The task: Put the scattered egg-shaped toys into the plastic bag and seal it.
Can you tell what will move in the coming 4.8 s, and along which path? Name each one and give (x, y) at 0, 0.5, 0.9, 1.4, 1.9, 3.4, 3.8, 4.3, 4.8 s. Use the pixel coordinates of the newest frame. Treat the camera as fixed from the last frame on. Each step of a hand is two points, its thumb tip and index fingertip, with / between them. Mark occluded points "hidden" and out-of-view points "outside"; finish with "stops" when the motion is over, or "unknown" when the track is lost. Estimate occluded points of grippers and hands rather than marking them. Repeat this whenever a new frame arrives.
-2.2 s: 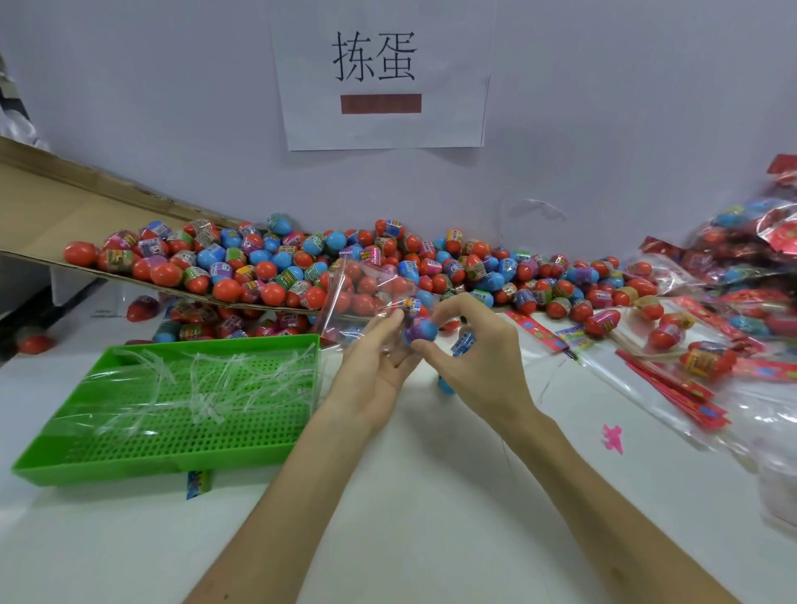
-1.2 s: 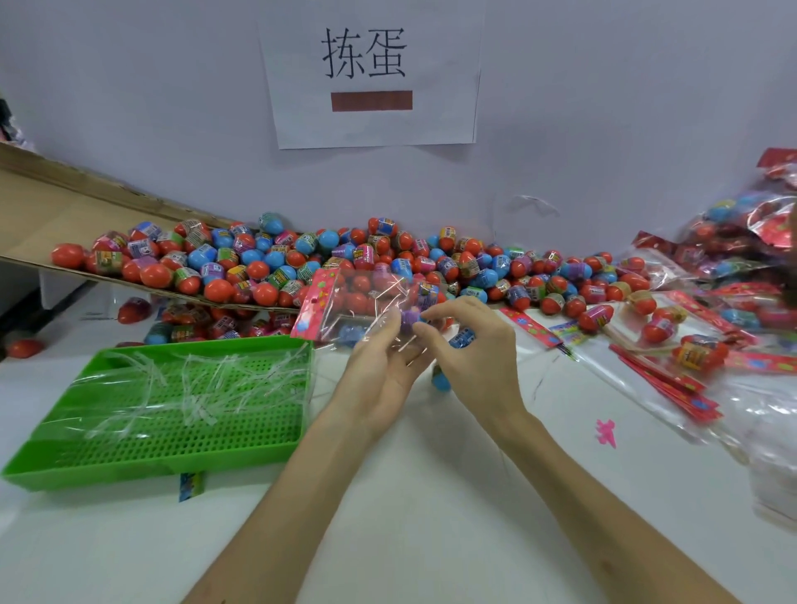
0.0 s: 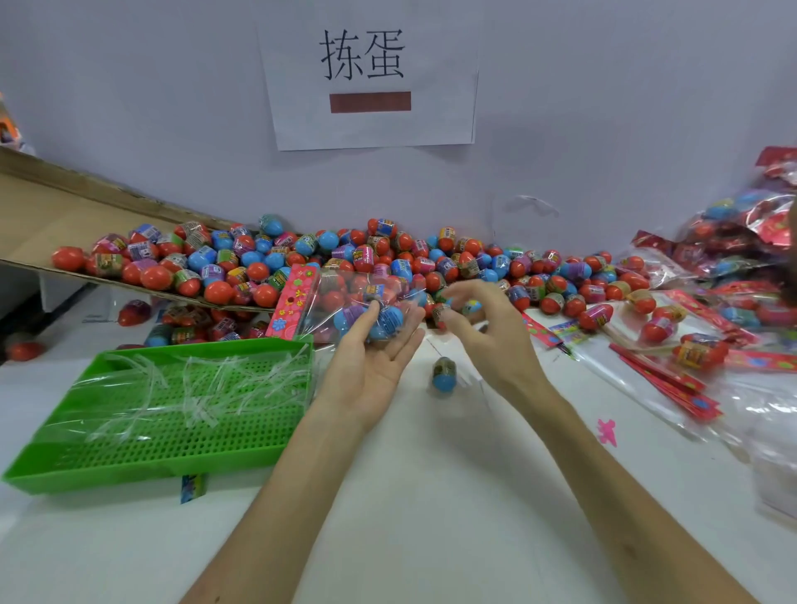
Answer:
clear plastic bag with red header (blue eggs): (339, 308) (340, 308) (362, 309) (346, 307) (369, 304) (439, 348) (429, 363) (454, 335) (454, 344)
blue toy egg with purple label: (352, 319) (351, 319) (377, 322) (347, 316) (387, 310) (456, 362) (445, 382) (467, 357) (467, 365)
blue toy egg with blue label: (387, 321) (388, 322) (406, 336) (380, 319) (416, 298) (445, 341) (445, 359) (469, 330) (469, 338)
blue toy egg with green-yellow label: (443, 375) (450, 310) (418, 299) (382, 284) (414, 263) (423, 321) (418, 342) (441, 313) (439, 322)
left hand: (384, 305)/(398, 305) (382, 304)/(396, 304) (418, 318)/(439, 315) (377, 299)/(407, 292) (420, 308)/(448, 313) (413, 311)/(418, 301) (419, 313)/(413, 299) (457, 338)/(457, 320) (454, 347)/(459, 328)
right hand: (443, 307)/(438, 293) (453, 304)/(454, 288) (428, 320)/(422, 322) (414, 312)/(443, 318) (434, 314)/(442, 321) (435, 311)/(439, 317) (424, 325)/(428, 324) (453, 291)/(447, 294) (444, 305)/(453, 312)

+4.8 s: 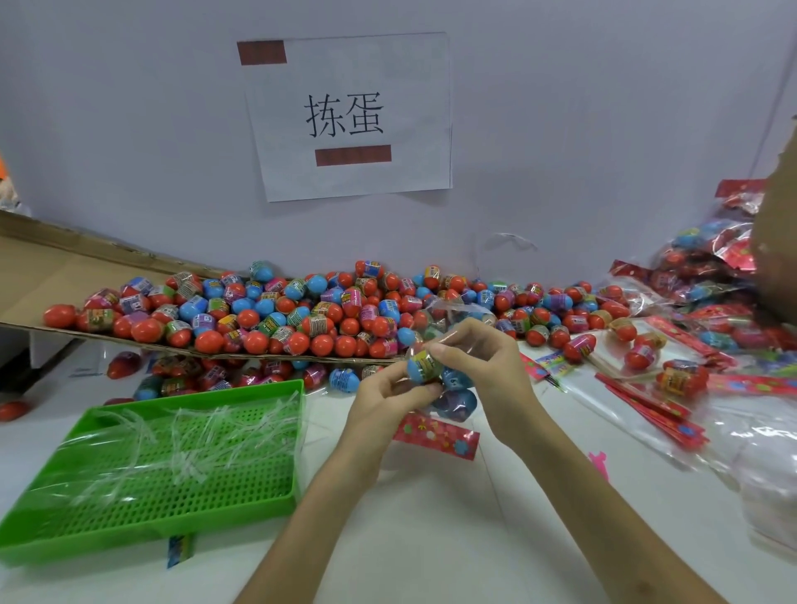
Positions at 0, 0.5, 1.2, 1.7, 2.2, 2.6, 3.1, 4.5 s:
clear plastic bag with red header (blue eggs): (442, 384) (434, 374) (454, 360) (452, 362) (417, 384) (417, 385) (415, 398) (433, 436)
blue toy egg with purple label: (456, 405) (445, 397) (471, 382) (468, 386) (435, 402) (436, 401) (433, 415) (445, 447)
blue toy egg with blue label: (456, 377) (455, 367) (483, 350) (480, 353) (430, 372) (427, 371) (428, 384) (443, 416)
blue toy egg with green-yellow label: (423, 366) (425, 350) (451, 333) (447, 336) (398, 374) (395, 374) (400, 387) (425, 411)
left hand: (442, 388)/(446, 367) (395, 354)/(411, 348) (396, 343)/(408, 376) (407, 366)/(416, 381) (399, 352)/(406, 355) (361, 343)/(377, 332) (371, 347)/(390, 340) (415, 367)/(433, 354)
right hand: (430, 346)/(439, 352) (450, 318)/(439, 325) (489, 302)/(474, 308) (484, 301)/(470, 310) (432, 333)/(427, 329) (443, 333)/(435, 332) (441, 342)/(455, 331) (435, 349)/(432, 352)

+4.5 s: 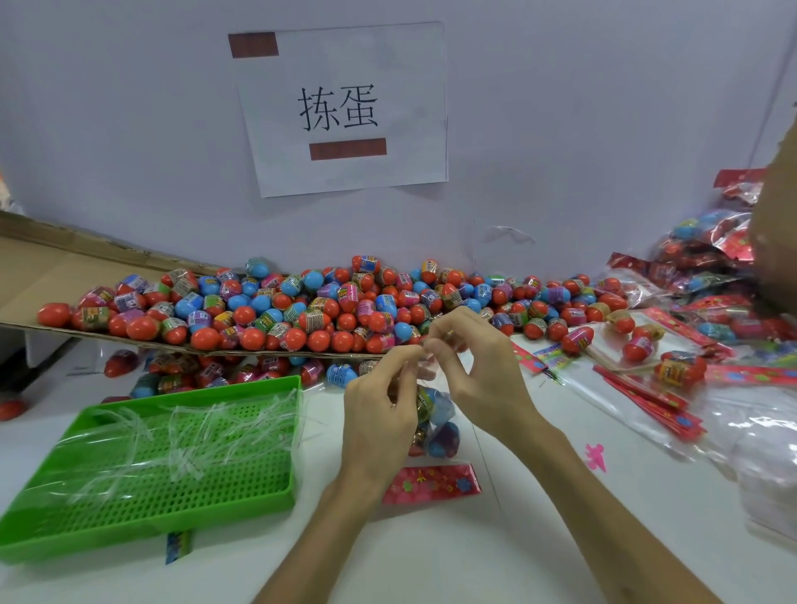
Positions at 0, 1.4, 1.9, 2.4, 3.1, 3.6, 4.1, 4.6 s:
clear plastic bag with red header (blue eggs): (430, 430) (405, 413) (406, 408) (408, 403) (427, 388) (424, 382) (430, 388) (438, 397)
blue toy egg with purple label: (442, 441) (419, 426) (422, 423) (425, 419) (446, 401) (442, 391) (452, 392) (458, 397)
blue toy egg with blue label: (440, 410) (417, 394) (418, 392) (419, 390) (438, 372) (433, 364) (439, 364) (447, 372)
blue toy egg with green-yellow label: (422, 405) (388, 390) (390, 391) (391, 392) (407, 370) (405, 366) (410, 364) (417, 380)
left hand: (411, 361)/(429, 348) (361, 360)/(376, 354) unknown
right hand: (431, 343)/(429, 345) (453, 297)/(458, 303) (231, 450)/(252, 428) (428, 330)/(422, 315) (446, 344)/(438, 336) (437, 348)/(421, 335) (444, 346)/(440, 346) (454, 356)/(464, 354)

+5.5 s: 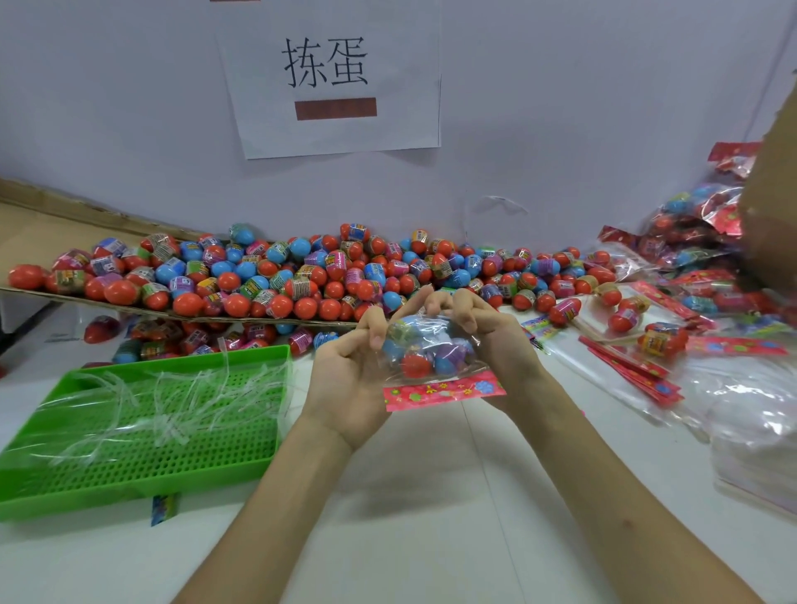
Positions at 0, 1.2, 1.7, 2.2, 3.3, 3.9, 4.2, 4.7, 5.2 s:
clear plastic bag with red header (blue eggs): (432, 359) (412, 339) (393, 323) (398, 332) (401, 315) (412, 320) (407, 317) stops
blue toy egg with purple label: (451, 357) hidden hidden (417, 327) (425, 326) (429, 328) (424, 324) (426, 324) hidden
blue toy egg with green-yellow label: hidden hidden hidden (371, 317) (378, 305) (385, 299) (381, 295) (384, 291) hidden
left hand: (391, 336)/(380, 346) (398, 346)/(389, 319) (381, 331)/(369, 296) (390, 346)/(380, 298) (386, 314)/(401, 305) (390, 314)/(394, 316) (380, 307)/(396, 304) (375, 306)/(400, 297) (380, 308)/(399, 307)
right hand: (445, 327)/(467, 329) (430, 326)/(402, 289) (436, 298)/(410, 300) (430, 303)/(405, 324) (434, 306)/(414, 301) (433, 296)/(416, 312) (434, 293)/(410, 302) (432, 302)/(405, 297) (424, 305)/(412, 294)

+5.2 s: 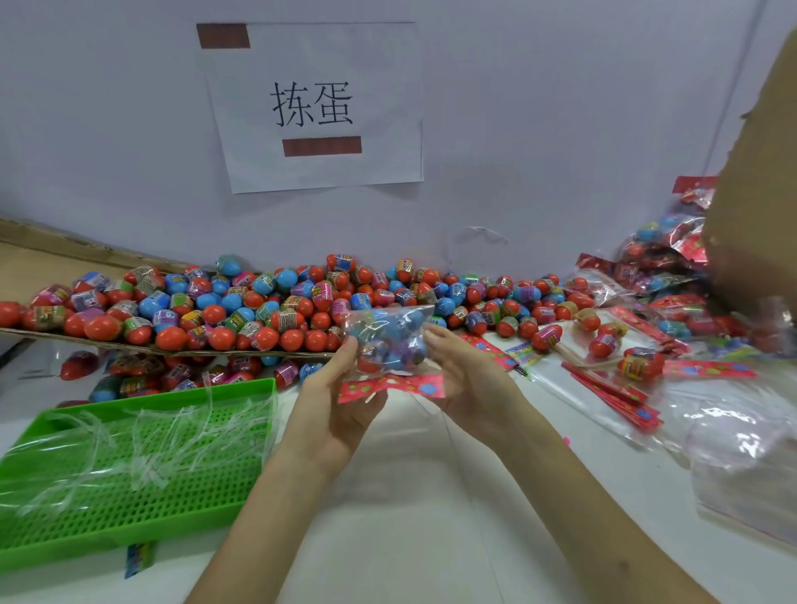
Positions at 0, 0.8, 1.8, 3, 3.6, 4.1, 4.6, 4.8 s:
clear plastic bag with red header (blue eggs): (391, 349) (593, 171) hidden hidden hidden hidden hidden hidden
clear plastic bag with red header: hidden (465, 366) (442, 371) (408, 362) (408, 349) (403, 334) (392, 317) (394, 323)
clear plastic bag with red header: hidden hidden hidden hidden hidden (444, 348) (471, 349) (470, 375)
left hand: (366, 341)/(385, 339) (341, 356)/(352, 367) (360, 362)/(375, 369) (385, 375)/(398, 378) (372, 350)/(382, 373) (370, 360)/(384, 364) (363, 346)/(371, 353) (373, 348)/(381, 353)
right hand: (410, 336)/(398, 325) (608, 263)/(587, 243) (426, 389)/(422, 370) (430, 334)/(411, 324) (456, 344)/(456, 319) (462, 324)/(467, 301) (490, 330)/(525, 305) (487, 311)/(508, 281)

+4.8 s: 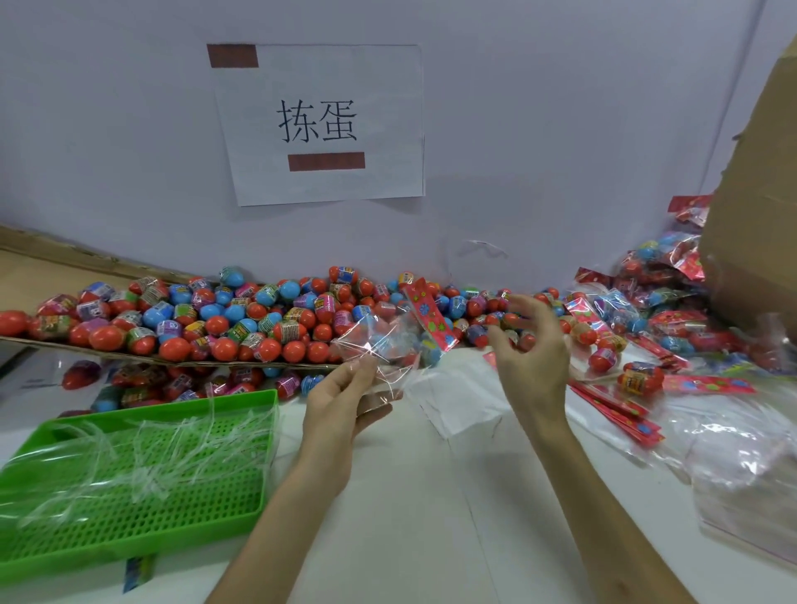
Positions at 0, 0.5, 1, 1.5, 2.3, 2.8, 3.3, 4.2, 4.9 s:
clear plastic bag with red header: (396, 336) (387, 363) (390, 379) (407, 397) (402, 407) (382, 377) (378, 380) (364, 382) (351, 403)
handful of red and blue toy eggs: hidden hidden hidden (398, 322) (367, 351) (443, 328) (411, 412) (412, 432) (422, 389)
left hand: (374, 360)/(382, 365) (408, 377)/(377, 409) (387, 374)/(380, 401) (396, 411)/(375, 424) (411, 428)/(392, 440) (402, 407)/(388, 424) (393, 414)/(395, 419) (378, 397)/(368, 434) (395, 403)/(395, 431)
right hand: (487, 325)/(508, 295) (392, 370)/(390, 363) (414, 400)/(377, 371) (373, 318)/(398, 288) (353, 350)/(351, 334) (427, 311)/(431, 298) (392, 409)/(389, 381) (397, 445)/(383, 407) (398, 397)/(408, 364)

